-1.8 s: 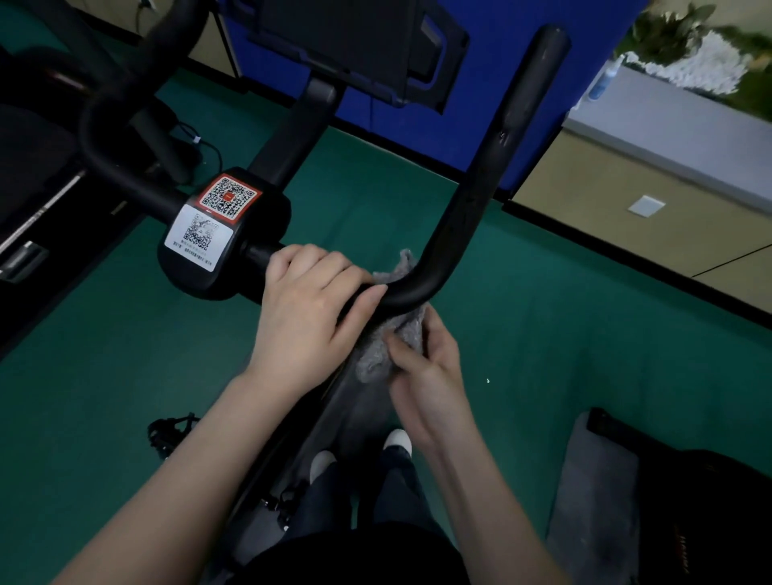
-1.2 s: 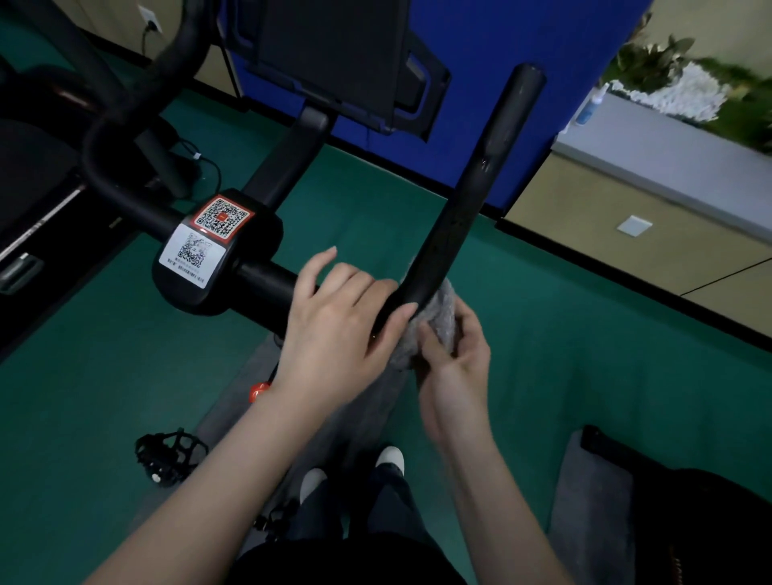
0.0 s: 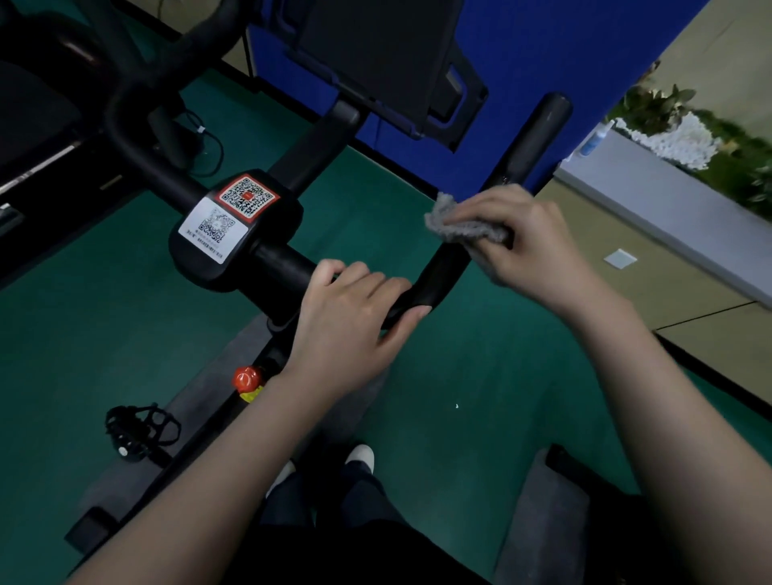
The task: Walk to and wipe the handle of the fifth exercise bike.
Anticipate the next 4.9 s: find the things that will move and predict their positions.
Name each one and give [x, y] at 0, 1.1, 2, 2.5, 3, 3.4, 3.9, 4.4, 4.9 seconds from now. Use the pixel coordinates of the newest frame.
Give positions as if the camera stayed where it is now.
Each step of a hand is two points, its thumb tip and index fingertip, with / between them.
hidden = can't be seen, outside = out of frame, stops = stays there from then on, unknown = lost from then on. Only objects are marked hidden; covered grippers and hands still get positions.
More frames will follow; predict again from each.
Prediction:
gray cleaning cloth: [461, 226] [442, 241] [467, 209] [482, 260] [442, 314] [439, 321] [467, 287] [505, 221] [498, 195]
left hand: [423, 295]/[401, 287] [424, 298]/[400, 290] [462, 273]/[427, 267] [454, 281]/[429, 257] [444, 285]/[435, 249] [447, 284]/[437, 247] [460, 264]/[444, 235] [467, 253]/[459, 224] [469, 253]/[459, 224]
right hand: [467, 235]/[447, 218] [416, 258]/[410, 262] [483, 228]/[464, 204] [476, 273]/[490, 249] [440, 306]/[438, 281] [431, 310]/[423, 275] [466, 277]/[467, 258] [499, 228]/[515, 197] [493, 220]/[493, 186]

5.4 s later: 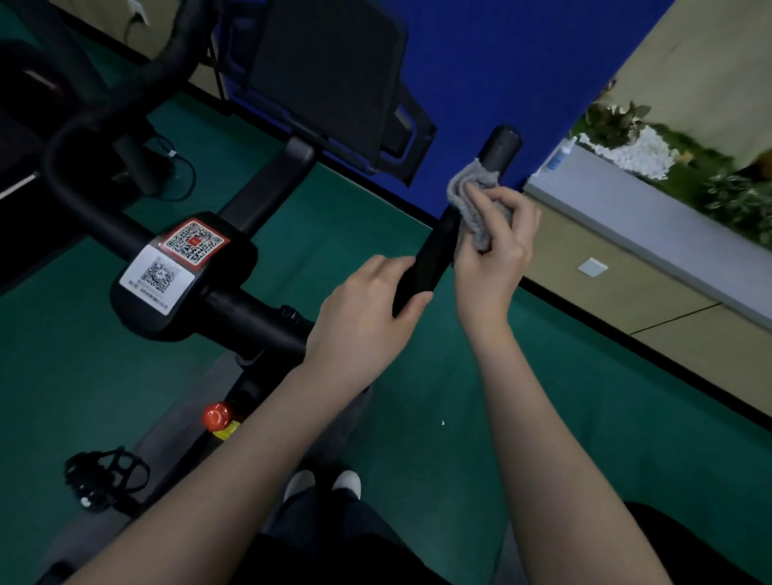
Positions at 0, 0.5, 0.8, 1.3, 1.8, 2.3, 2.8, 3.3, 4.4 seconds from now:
gray cleaning cloth: [473, 199] [478, 210] [480, 205] [498, 189] [503, 194] [461, 241] [447, 261] [457, 265] [440, 203]
left hand: [429, 290]/[418, 257] [427, 289]/[415, 257] [430, 283]/[416, 257] [444, 259]/[434, 227] [447, 259]/[436, 228] [446, 262]/[438, 228] [448, 261]/[439, 229] [448, 260]/[438, 228] [449, 261]/[432, 234]
right hand: [478, 224]/[475, 188] [458, 215]/[473, 199] [469, 208]/[475, 196] [493, 190]/[498, 180] [513, 182]/[515, 177] [469, 211]/[465, 206] [454, 235]/[445, 225] [473, 234]/[465, 226] [418, 230]/[416, 223]

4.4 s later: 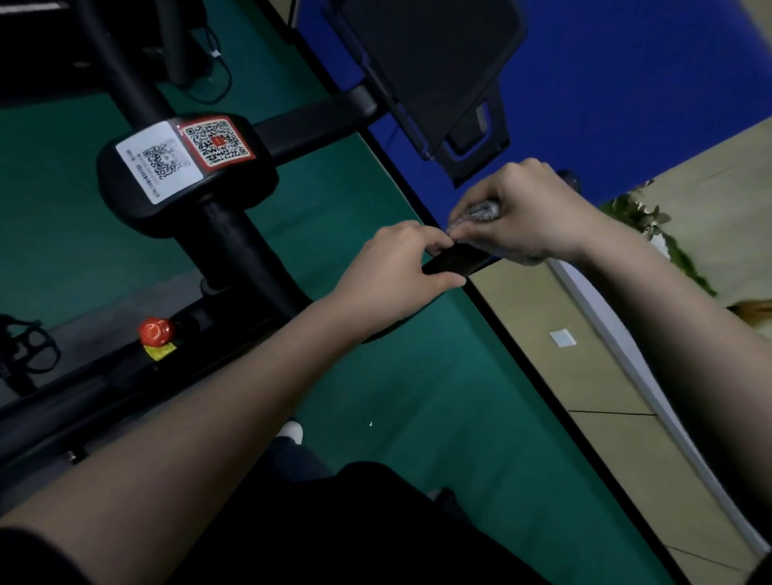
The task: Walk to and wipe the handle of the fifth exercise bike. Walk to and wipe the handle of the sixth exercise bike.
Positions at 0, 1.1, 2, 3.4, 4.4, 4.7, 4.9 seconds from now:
gray cleaning cloth: [480, 215] [558, 168] [523, 242] [493, 416] outside outside [636, 536]
left hand: [464, 275]/[456, 242] [493, 249]/[492, 213] [490, 251]/[495, 213] [507, 342]/[514, 313] [533, 487]/[538, 435] [538, 476]/[532, 428] [538, 436]/[528, 396]
right hand: [447, 232]/[447, 224] [548, 152]/[542, 152] [535, 216]/[532, 202] [495, 392]/[502, 386] outside/[615, 583] [627, 573]/[632, 571] [636, 516]/[641, 515]

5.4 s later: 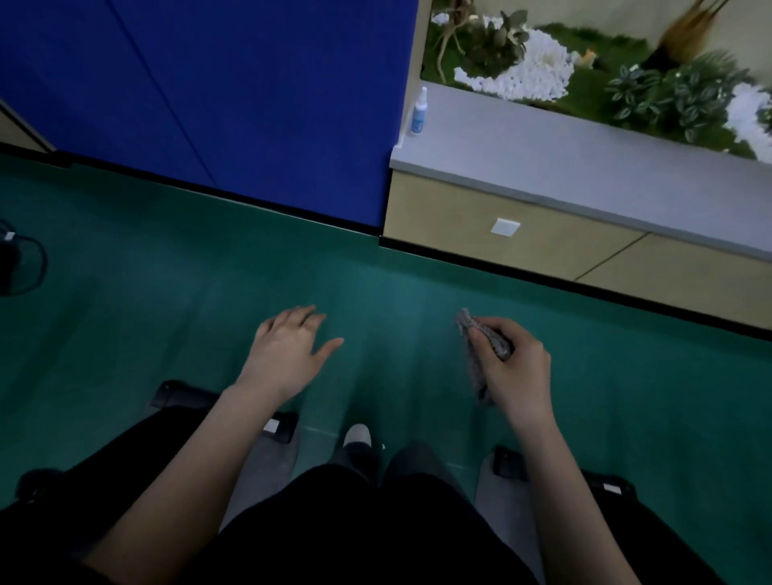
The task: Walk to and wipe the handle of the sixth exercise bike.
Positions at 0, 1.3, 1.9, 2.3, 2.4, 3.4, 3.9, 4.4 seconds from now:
gray cleaning cloth: [482, 350] [244, 68] [70, 62] outside outside outside outside outside
left hand: [340, 337]/[322, 310] [192, 160]/[162, 169] [52, 175]/[18, 199] outside outside outside outside outside
right hand: [472, 331]/[471, 324] [229, 67]/[222, 59] [50, 59]/[43, 58] outside outside outside outside outside

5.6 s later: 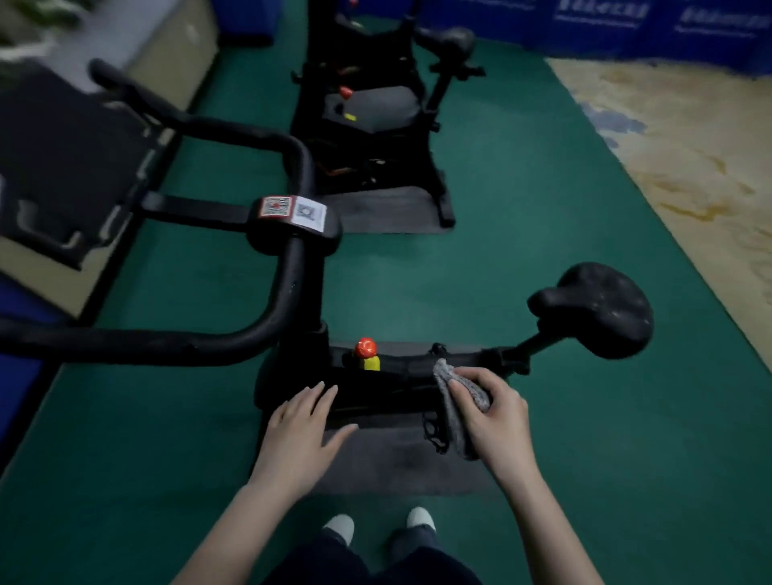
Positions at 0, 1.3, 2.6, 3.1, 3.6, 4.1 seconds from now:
gray cleaning cloth: [458, 400] [169, 290] outside [4, 312] outside outside
left hand: [353, 418]/[331, 374] [91, 414]/[20, 401] outside outside outside outside
right hand: [450, 383]/[446, 377] [150, 284]/[132, 277] outside outside outside outside

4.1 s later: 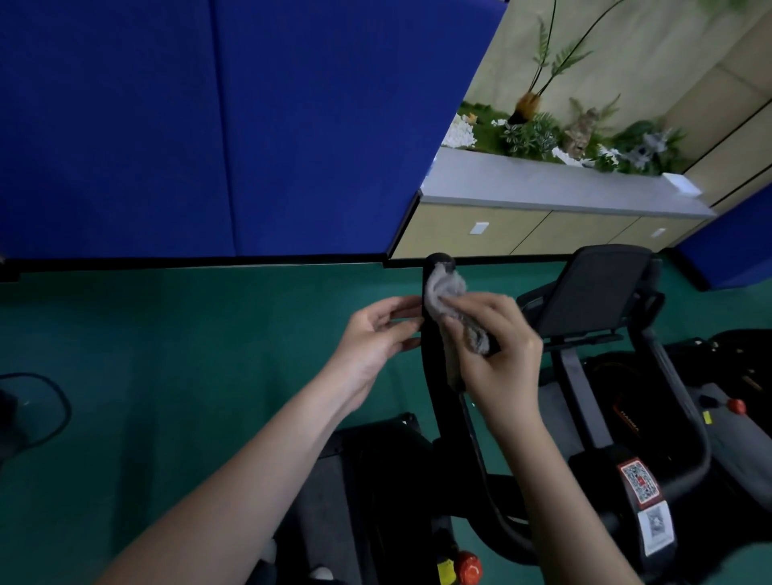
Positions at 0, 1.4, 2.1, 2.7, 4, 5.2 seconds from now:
gray cleaning cloth: [455, 311] [458, 274] [455, 308] [457, 379] [462, 389] [462, 400]
left hand: [417, 324]/[428, 303] [443, 339]/[435, 316] [436, 341]/[433, 325] [443, 294]/[445, 265] [463, 321]/[446, 318] [463, 316]/[445, 318]
right hand: [446, 314]/[445, 296] [468, 253]/[459, 248] [456, 279]/[438, 271] [460, 353]/[448, 354] [459, 353]/[443, 363] [459, 371]/[462, 371]

